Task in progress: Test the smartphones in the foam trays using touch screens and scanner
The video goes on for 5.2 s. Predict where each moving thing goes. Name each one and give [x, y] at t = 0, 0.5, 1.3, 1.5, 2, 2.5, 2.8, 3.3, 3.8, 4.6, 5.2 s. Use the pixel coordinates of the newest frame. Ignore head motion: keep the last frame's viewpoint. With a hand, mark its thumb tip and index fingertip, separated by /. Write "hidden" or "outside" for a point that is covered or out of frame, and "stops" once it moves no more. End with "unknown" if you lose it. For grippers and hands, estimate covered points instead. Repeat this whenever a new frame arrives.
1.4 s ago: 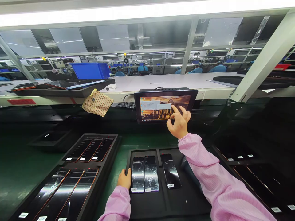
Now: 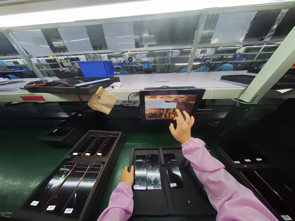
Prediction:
right hand: [173, 124]/[174, 122] [165, 123]/[166, 121] [159, 125]/[159, 124] [159, 125]/[160, 124] [155, 125]/[155, 122] [155, 124]/[156, 122] [155, 124]/[156, 122] [158, 127]/[159, 126] [157, 134]/[157, 132] [159, 133]/[158, 133] [155, 126]/[156, 123]

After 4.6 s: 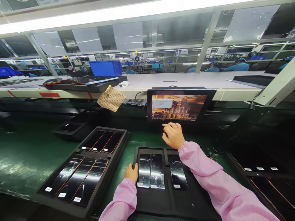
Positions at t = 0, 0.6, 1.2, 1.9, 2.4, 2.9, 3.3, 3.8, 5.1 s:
right hand: [164, 132]/[164, 132] [161, 126]/[162, 123] [161, 124]/[161, 121] [155, 126]/[155, 124] [153, 123]/[154, 121] [158, 127]/[159, 127] [169, 129]/[170, 129] [186, 182]/[186, 180] [195, 204]/[193, 198]

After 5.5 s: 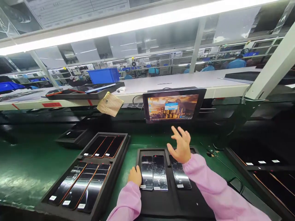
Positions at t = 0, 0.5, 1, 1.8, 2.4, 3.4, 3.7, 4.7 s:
right hand: [169, 143]/[171, 140] [165, 123]/[168, 121] [161, 133]/[162, 132] [157, 134]/[159, 134] [167, 129]/[166, 126] [162, 128]/[161, 122] [166, 127]/[167, 126] [160, 128]/[159, 123]

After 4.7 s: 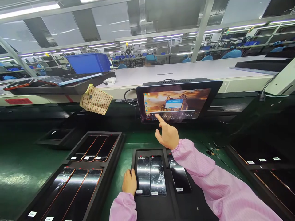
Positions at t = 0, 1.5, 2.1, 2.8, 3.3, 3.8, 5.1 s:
dark handheld barcode scanner: hidden hidden [205, 175] [205, 173] [208, 191] [208, 191] hidden
right hand: [159, 130]/[158, 125] [185, 135]/[185, 136] [207, 178]/[211, 172] [198, 168]/[205, 159] [188, 130]/[191, 124] [182, 130]/[185, 129] [156, 122]/[154, 121]

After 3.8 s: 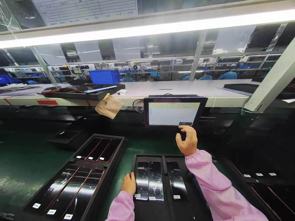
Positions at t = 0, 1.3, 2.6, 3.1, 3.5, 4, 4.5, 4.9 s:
right hand: [179, 134]/[181, 132] [158, 126]/[156, 125] [161, 138]/[160, 137] [163, 138]/[162, 137] [165, 136]/[164, 135] [169, 132]/[169, 130] [155, 129]/[153, 128] [155, 129]/[153, 129]

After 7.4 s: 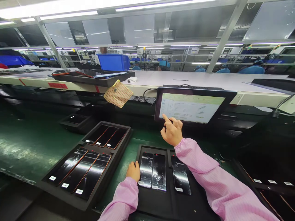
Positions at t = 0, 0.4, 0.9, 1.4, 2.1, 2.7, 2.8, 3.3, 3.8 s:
right hand: [165, 127]/[164, 127] [166, 125]/[164, 125] [165, 126]/[163, 125] [165, 126]/[163, 125] [167, 129]/[165, 126] [175, 126]/[175, 125] [174, 126]/[174, 125] [178, 133]/[180, 132] [207, 201]/[216, 192]

